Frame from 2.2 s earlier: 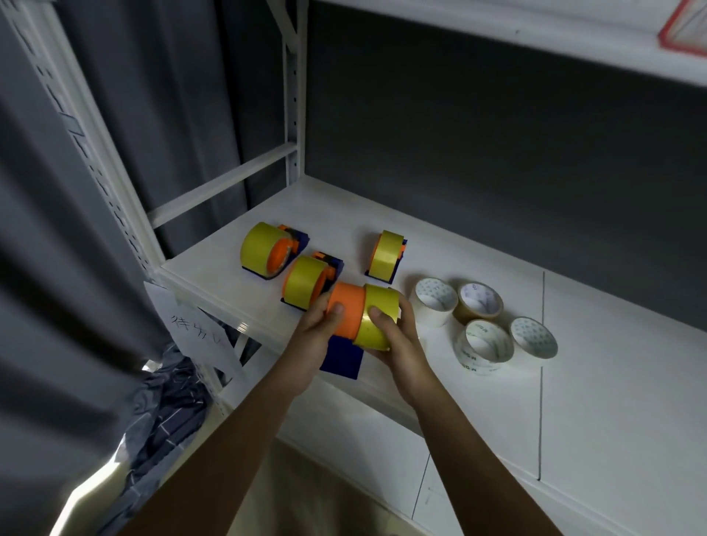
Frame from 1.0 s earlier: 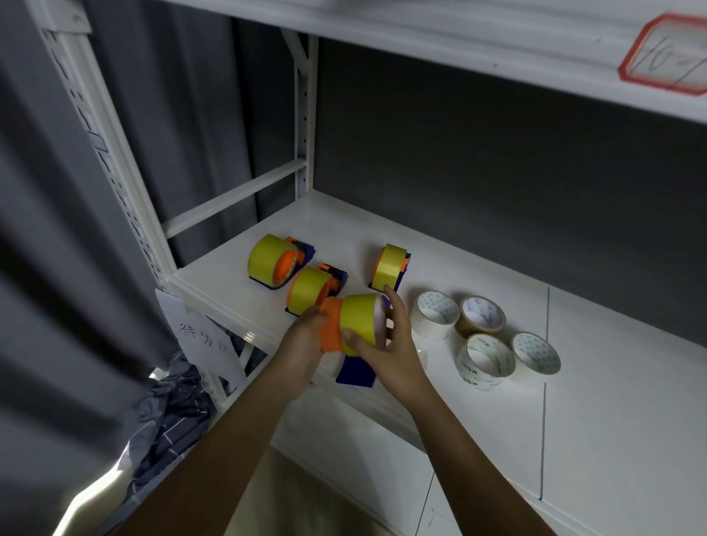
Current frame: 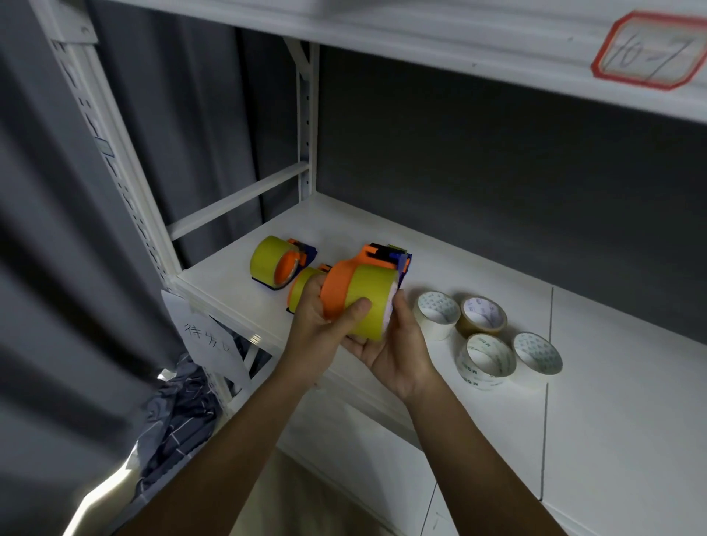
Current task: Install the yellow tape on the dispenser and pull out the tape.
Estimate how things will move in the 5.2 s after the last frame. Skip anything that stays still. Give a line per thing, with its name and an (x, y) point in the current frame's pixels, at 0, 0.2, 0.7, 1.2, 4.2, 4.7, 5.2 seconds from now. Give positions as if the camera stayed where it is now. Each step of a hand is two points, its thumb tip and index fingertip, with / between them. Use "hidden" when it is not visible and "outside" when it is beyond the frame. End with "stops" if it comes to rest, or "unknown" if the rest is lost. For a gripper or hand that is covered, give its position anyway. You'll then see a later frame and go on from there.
yellow tape roll: (371, 302) (362, 300) (350, 336) (357, 348) (345, 308) (348, 311) (351, 337)
orange and blue tape dispenser: (357, 281) (359, 273) (359, 305) (365, 318) (366, 269) (362, 274) (360, 301)
left hand: (365, 302)/(350, 271) (351, 298)/(341, 268) (319, 296)/(344, 300) (332, 310)/(347, 327) unknown
right hand: (395, 288)/(353, 288) (396, 286)/(360, 282) (369, 308)/(353, 309) (392, 323)/(376, 319) (329, 345)/(357, 274) (342, 326)/(358, 276) (361, 334)/(354, 304)

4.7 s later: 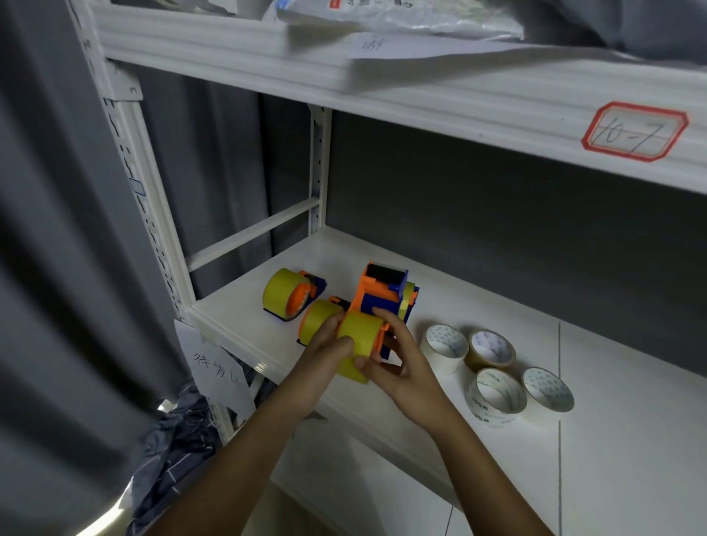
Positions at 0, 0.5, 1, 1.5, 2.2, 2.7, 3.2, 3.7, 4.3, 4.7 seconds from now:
yellow tape roll: (360, 345) (362, 370) (363, 388) (359, 386) stops
orange and blue tape dispenser: (374, 308) (371, 335) (369, 356) stops
left hand: (341, 338)/(354, 317) (358, 370)/(359, 344) (365, 390)/(368, 361) (356, 389)/(370, 369) (359, 384)/(372, 368) stops
right hand: (355, 359)/(371, 310) (373, 368)/(367, 338) (373, 386)/(369, 367) (376, 378)/(364, 363) (377, 369)/(367, 369) (380, 367)/(368, 368) (378, 365)/(367, 363) (377, 363)/(368, 368) (380, 372)/(365, 363) (379, 368)/(367, 362)

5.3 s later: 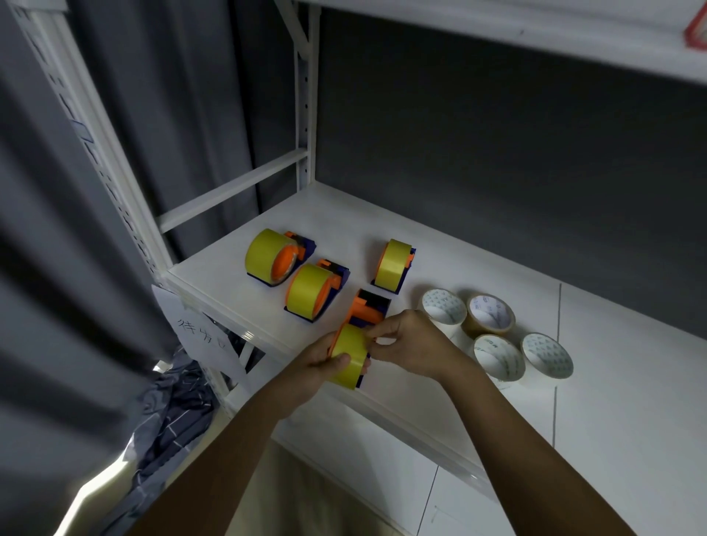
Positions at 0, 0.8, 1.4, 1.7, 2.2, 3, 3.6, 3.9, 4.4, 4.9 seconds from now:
orange and blue tape dispenser: (361, 322) (361, 322) (360, 322) (360, 323) (359, 322) (359, 320) (359, 321) (359, 320) (345, 311) (347, 311)
left hand: (349, 353)/(364, 336) (349, 351)/(363, 335) (351, 353)/(362, 334) (351, 355)/(361, 337) (352, 352)/(362, 332) (350, 353)/(363, 336) (351, 351)/(365, 335) (350, 351)/(364, 336) (368, 362)/(369, 330) (367, 364)/(369, 335)
right hand: (368, 344)/(359, 336) (371, 339)/(362, 332) (370, 345)/(366, 343) (369, 337)/(365, 340) (371, 342)/(371, 344) (370, 334)/(374, 345) (367, 332)/(372, 343) (373, 330)/(372, 343) (352, 339)/(355, 348) (354, 337)/(354, 340)

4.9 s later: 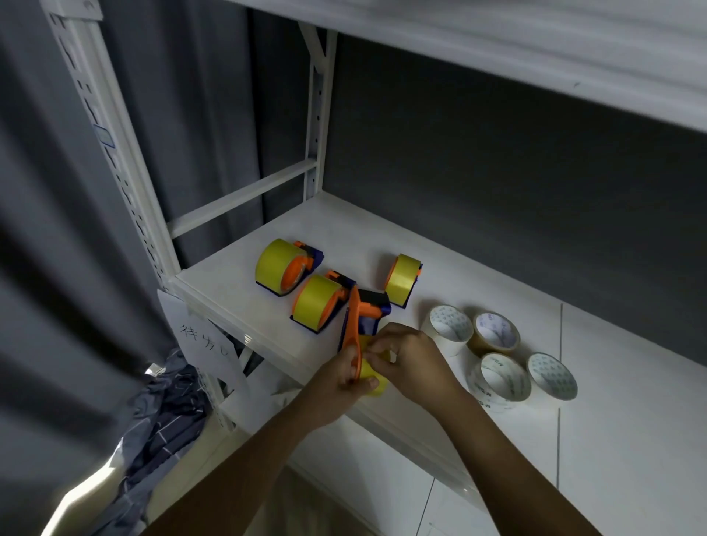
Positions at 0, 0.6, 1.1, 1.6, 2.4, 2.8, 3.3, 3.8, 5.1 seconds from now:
right hand: (367, 353)/(365, 355) (377, 373)/(369, 343) (376, 366)/(374, 350) (377, 358)/(373, 339) (371, 361)/(370, 338) (382, 357)/(373, 332) (375, 359)/(371, 353) (379, 357)/(377, 354) (379, 358)/(383, 358)

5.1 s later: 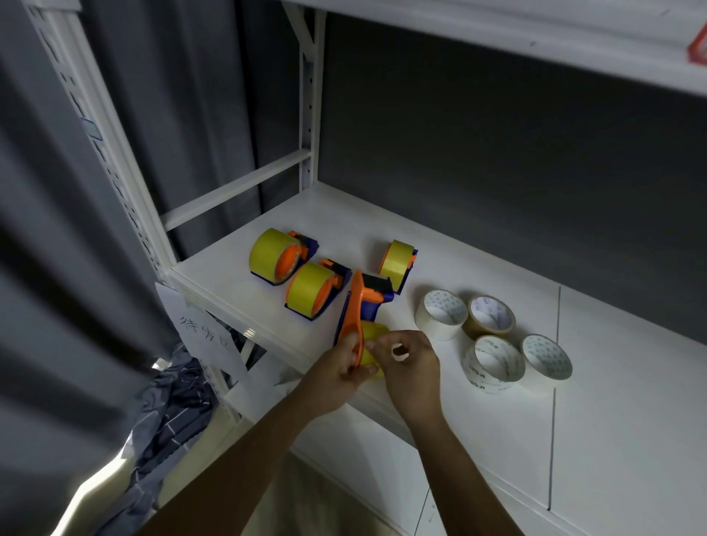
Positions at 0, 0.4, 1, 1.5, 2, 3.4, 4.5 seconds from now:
yellow tape roll: (373, 347) (376, 348) (370, 347) (369, 348) (363, 348) (343, 355) (340, 340)
orange and blue tape dispenser: (360, 312) (364, 310) (363, 310) (365, 310) (368, 313) (372, 336) (366, 322)
left hand: (377, 363)/(376, 333) (377, 362)/(373, 327) (370, 359)/(367, 326) (367, 359)/(366, 326) (355, 362)/(361, 338) (345, 340)/(341, 344) (354, 314)/(341, 336)
right hand: (371, 341)/(374, 342) (384, 329)/(387, 337) (383, 320)/(384, 324) (403, 322)/(393, 321) (396, 307)/(396, 310) (372, 307)/(370, 305) (407, 285)/(412, 273)

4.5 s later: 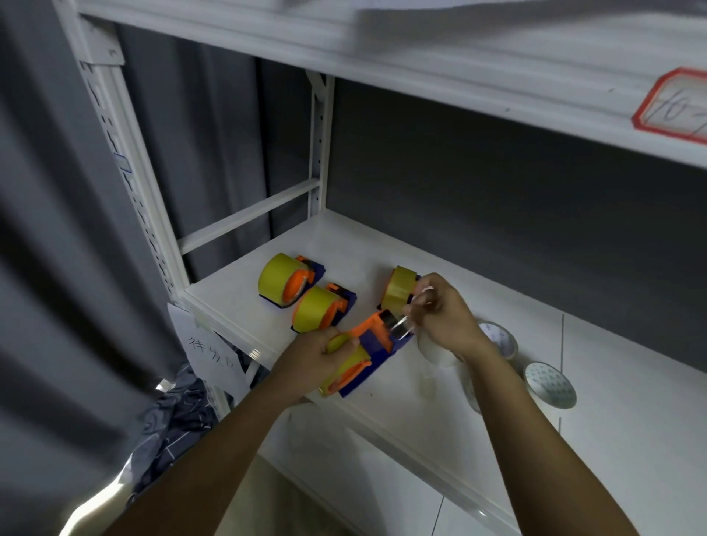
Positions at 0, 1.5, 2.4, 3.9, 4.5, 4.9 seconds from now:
yellow tape roll: (344, 362) (336, 346) (330, 345) (309, 349) (308, 350) (300, 344)
orange and blue tape dispenser: (369, 346) (365, 330) (358, 331) (342, 333) (340, 333) (336, 326)
left hand: (357, 338)/(344, 359) (343, 338)/(331, 356) (335, 338)/(321, 355) (316, 324)/(306, 349) (309, 324)/(315, 333) (304, 311)/(302, 334)
right hand: (409, 310)/(414, 299) (396, 287)/(399, 280) (391, 303)/(392, 312) (387, 298)/(385, 297) (399, 290)/(394, 300) (389, 292)/(398, 276)

